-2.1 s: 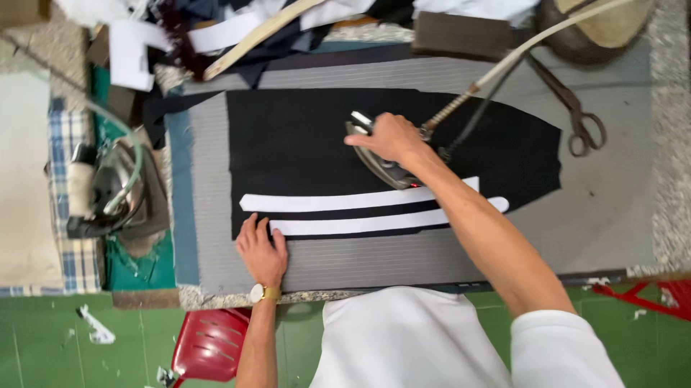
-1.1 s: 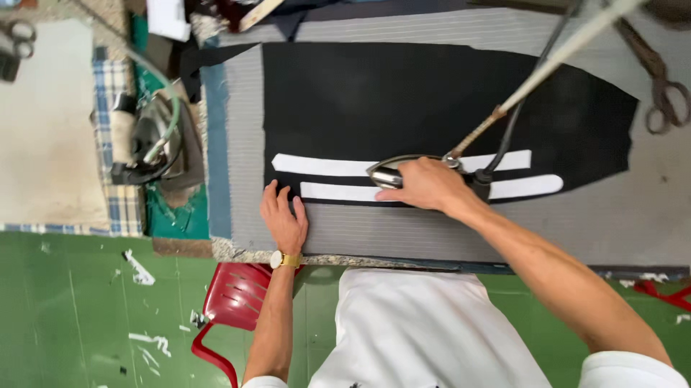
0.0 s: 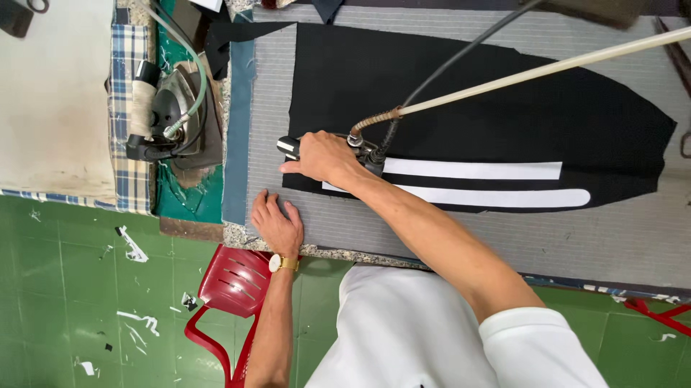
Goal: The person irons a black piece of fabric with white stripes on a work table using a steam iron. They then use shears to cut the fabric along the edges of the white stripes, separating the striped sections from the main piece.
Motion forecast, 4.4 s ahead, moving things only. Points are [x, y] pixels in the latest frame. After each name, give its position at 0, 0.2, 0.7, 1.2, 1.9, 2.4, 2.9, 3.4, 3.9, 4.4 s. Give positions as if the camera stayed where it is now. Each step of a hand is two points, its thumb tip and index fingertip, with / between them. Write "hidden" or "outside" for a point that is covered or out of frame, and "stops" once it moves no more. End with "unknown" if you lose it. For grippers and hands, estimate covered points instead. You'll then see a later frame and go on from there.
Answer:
steam iron with cream hose: [337, 162] [340, 162] [451, 189] [634, 201] [634, 185] [621, 187] [514, 191] [590, 197] outside outside
left hand: [287, 203]/[277, 195] [289, 201]/[279, 192] [335, 193]/[326, 183] [445, 198]/[442, 188] [446, 213]/[432, 204] [446, 212]/[434, 204] [429, 220]/[422, 215] [421, 221]/[413, 216] [428, 221]/[416, 219] [423, 220]/[408, 216]
right hand: [279, 168]/[309, 161] [286, 178]/[314, 169] [401, 196]/[428, 188] [583, 183]/[607, 182] [600, 231]/[602, 200] [587, 233]/[594, 204] [495, 240]/[503, 211] [568, 240]/[575, 216] outside outside

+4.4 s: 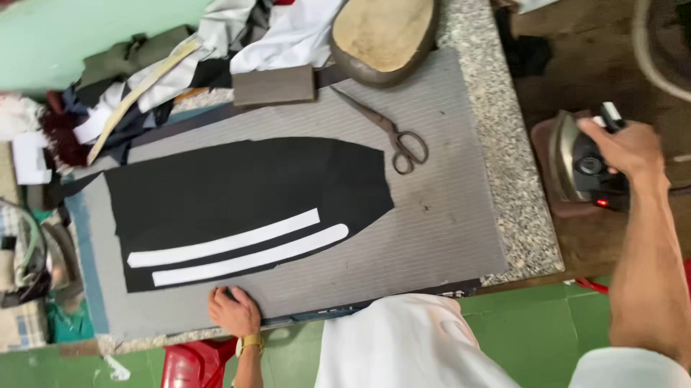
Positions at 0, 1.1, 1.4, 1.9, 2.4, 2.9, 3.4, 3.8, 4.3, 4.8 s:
steam iron with cream hose: [592, 162] [551, 155] stops
large metal shears: [389, 129] [406, 163] [412, 270] [387, 281] [375, 275] [375, 276] [377, 272] [393, 269] [403, 220] [387, 202]
left hand: [234, 289]/[224, 289] [235, 290]/[225, 291] [271, 293]/[262, 281] [326, 271]/[316, 254] [331, 271]/[320, 253] [332, 271]/[321, 253] [332, 270]/[322, 253] [333, 269]/[321, 253] [356, 254]/[342, 237] [355, 253]/[343, 235]
right hand: [580, 117]/[602, 152] [417, 207]/[424, 173] [430, 303]/[422, 290] [403, 317]/[405, 299] [383, 306]/[387, 289] [382, 308]/[384, 291] [387, 303]/[387, 293] [412, 281]/[416, 297] [427, 230]/[422, 228] [408, 209]/[403, 204]

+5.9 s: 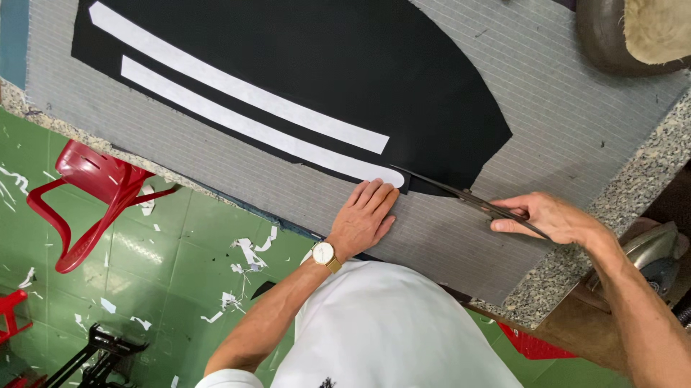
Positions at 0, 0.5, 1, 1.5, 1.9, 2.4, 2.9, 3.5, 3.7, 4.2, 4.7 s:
large metal shears: [471, 199] [469, 197] [455, 190] [447, 185] [438, 181] [425, 175] [415, 174] [401, 169] [388, 163] [376, 160] [358, 155]
right hand: [492, 225]/[478, 212] [491, 224]/[477, 217] [473, 217]/[465, 205] [464, 211]/[460, 202] [453, 207]/[454, 190] [443, 205]/[443, 189] [430, 202]/[431, 187] [417, 193]/[419, 179] [400, 190]/[404, 175] [392, 186]/[393, 174] [371, 183]/[374, 174]

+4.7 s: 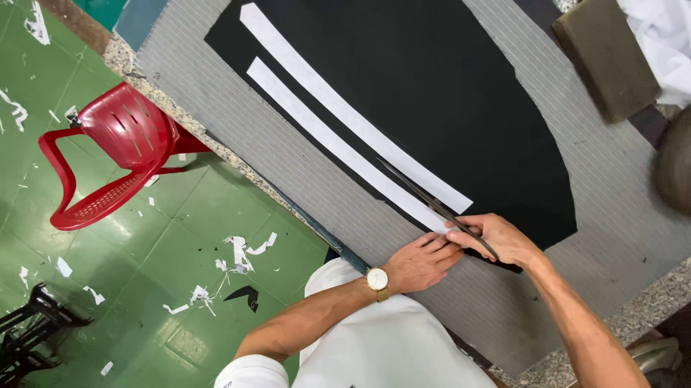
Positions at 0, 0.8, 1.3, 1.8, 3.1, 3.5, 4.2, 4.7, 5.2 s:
large metal shears: [437, 207] [408, 183] [398, 176] [386, 168] [347, 138] [329, 122] [308, 103] [297, 94] [278, 75]
left hand: [447, 272]/[463, 251] [442, 273]/[459, 253] [396, 236]/[402, 215] [313, 153]/[308, 123] [280, 127]/[272, 95] stops
right hand: [448, 237]/[445, 228] [416, 211]/[417, 207] [406, 206]/[409, 203] [390, 199]/[396, 193] [353, 168]/[360, 166] [330, 151]/[344, 153] [308, 129]/[323, 133] [296, 119]/[311, 124] [276, 96]/[296, 109]

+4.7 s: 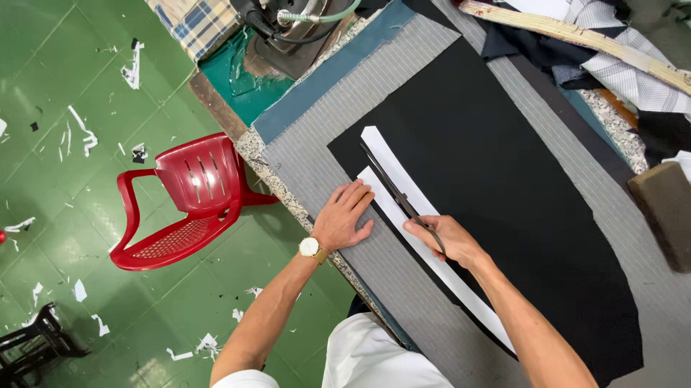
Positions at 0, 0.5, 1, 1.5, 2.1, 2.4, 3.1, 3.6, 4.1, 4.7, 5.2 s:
large metal shears: [405, 203] [392, 186] [470, 259] outside outside outside outside [518, 386] outside outside outside
black fabric with white stripes: [490, 211] [490, 211] [490, 211] [503, 226] [504, 235] [497, 227] [494, 224] [495, 223] [505, 225] [489, 222] [489, 217]
left hand: [375, 221]/[375, 194] [374, 221]/[374, 194] [424, 282]/[432, 251] [480, 366]/[500, 338] [509, 355]/[523, 328] [503, 349]/[519, 326] [501, 344]/[518, 324] [500, 344]/[517, 323] [526, 380]/[537, 352] outside/[556, 361] [538, 385]/[554, 359]
right hand: [405, 227]/[409, 227] [391, 205]/[397, 212] [473, 301]/[471, 288] outside outside outside outside outside outside outside outside

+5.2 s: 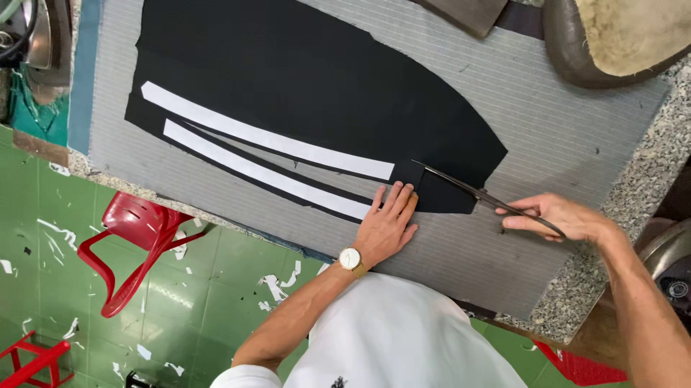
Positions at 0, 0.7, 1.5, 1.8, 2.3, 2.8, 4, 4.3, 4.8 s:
large metal shears: [486, 198] [493, 181] [471, 176] [469, 174] [446, 168] [428, 165] [405, 160] [398, 163] [394, 163]
left hand: [417, 225]/[417, 195] [416, 224]/[417, 195] [416, 224]/[417, 195] [417, 224]/[417, 194] [416, 224]/[417, 194] [415, 223]/[416, 193] [412, 225]/[414, 195] [404, 230]/[403, 199] [382, 216]/[380, 193]
right hand: [504, 224]/[493, 218] [518, 201]/[510, 199] [491, 200]/[483, 191] [491, 199]/[485, 193] [463, 192]/[463, 190] [442, 188]/[443, 185] [416, 185]/[423, 171] [406, 185]/[414, 183] [405, 186]/[412, 192]

